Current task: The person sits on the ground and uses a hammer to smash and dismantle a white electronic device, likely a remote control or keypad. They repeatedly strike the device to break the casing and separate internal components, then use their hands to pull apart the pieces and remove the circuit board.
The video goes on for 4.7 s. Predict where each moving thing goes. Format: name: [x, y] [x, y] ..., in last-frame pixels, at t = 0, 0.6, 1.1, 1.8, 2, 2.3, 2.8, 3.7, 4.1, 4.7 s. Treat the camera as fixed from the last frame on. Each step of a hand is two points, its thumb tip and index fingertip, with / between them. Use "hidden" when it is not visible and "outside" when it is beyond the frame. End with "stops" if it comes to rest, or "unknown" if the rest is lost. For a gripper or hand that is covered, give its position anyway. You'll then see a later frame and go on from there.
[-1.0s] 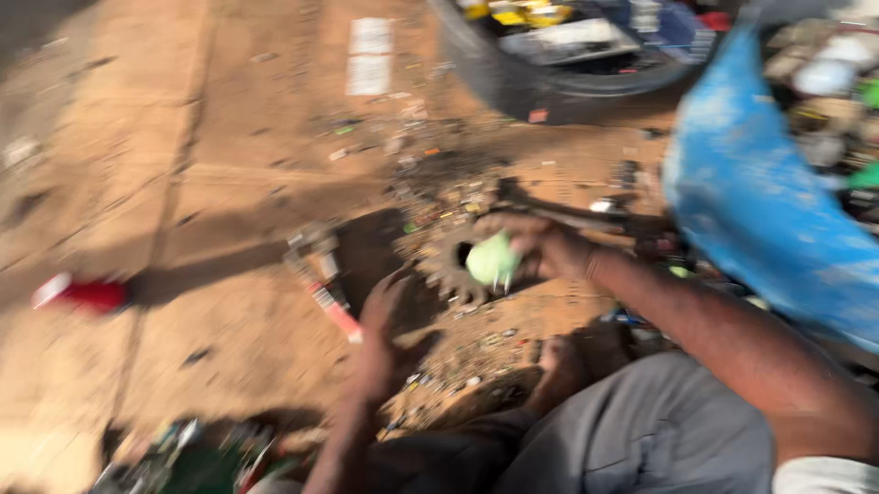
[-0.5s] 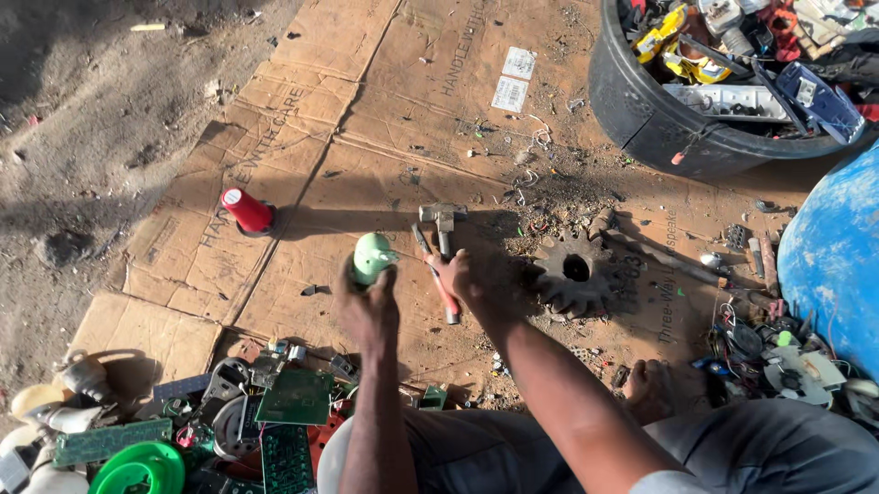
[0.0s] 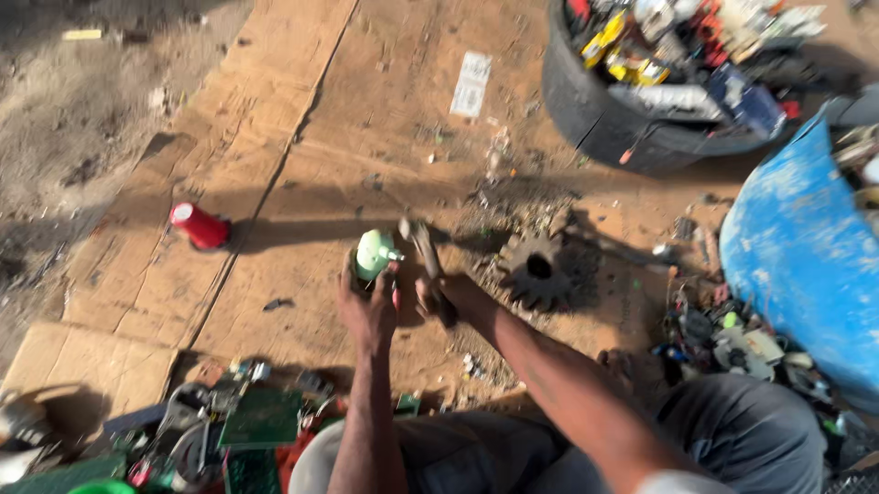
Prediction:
pale green plastic plug-in device: [375, 252] [511, 267] [518, 261] [518, 266] [519, 265] [516, 273] [518, 265] [517, 258] [503, 243] [531, 311]
metal hammer: [426, 258] [577, 265] [602, 235] [818, 210] [589, 255] [656, 232] [718, 203] [581, 253] [587, 309] [650, 369]
left hand: [387, 273]/[354, 253] [513, 279]/[495, 254] [522, 281]/[499, 253] [521, 282]/[500, 256] [522, 281]/[501, 253] [524, 283]/[497, 254] [520, 276]/[487, 238] [522, 278]/[486, 233] [488, 252]/[501, 248] [513, 284]/[520, 281]
right hand: [421, 277]/[426, 288] [564, 298]/[573, 311] [578, 272]/[579, 290] [704, 280]/[671, 277] [578, 281]/[576, 277] [620, 282]/[608, 295] [665, 271]/[652, 253] [556, 286]/[575, 279] [533, 326]/[542, 337] [525, 329]/[543, 294]

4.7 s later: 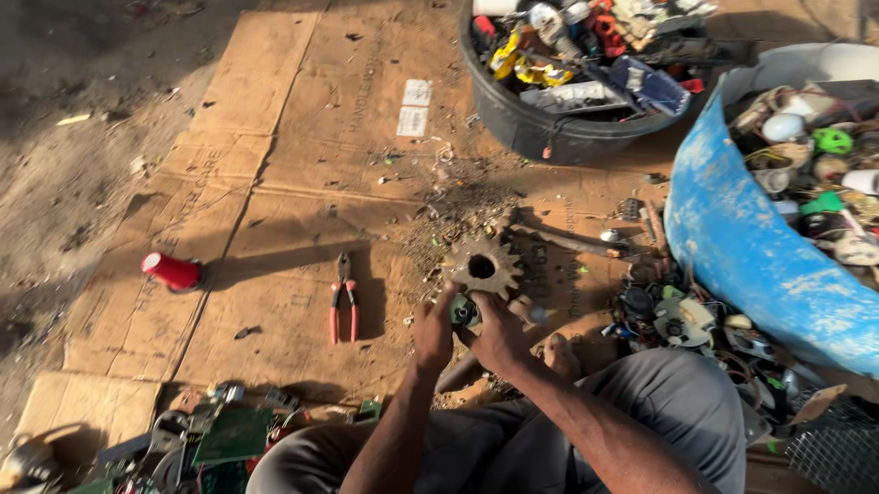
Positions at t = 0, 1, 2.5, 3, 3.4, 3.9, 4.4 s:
pale green plastic plug-in device: [464, 310] [442, 309] [361, 302] [407, 303] [479, 301] outside [587, 14]
pale green casing piece: hidden [471, 348] [473, 373] [450, 331] [467, 325] [579, 16] [607, 34]
left hand: [442, 287]/[455, 282] [424, 292]/[447, 288] [340, 280]/[353, 280] [392, 284]/[415, 277] [423, 271]/[436, 264] [436, 280]/[437, 291] [441, 286]/[455, 295]
right hand: [461, 329]/[472, 293] [456, 325]/[461, 317] [454, 340]/[441, 334] [447, 275]/[452, 271] [494, 283]/[474, 292] [559, 140]/[562, 146] [455, 325]/[457, 282]

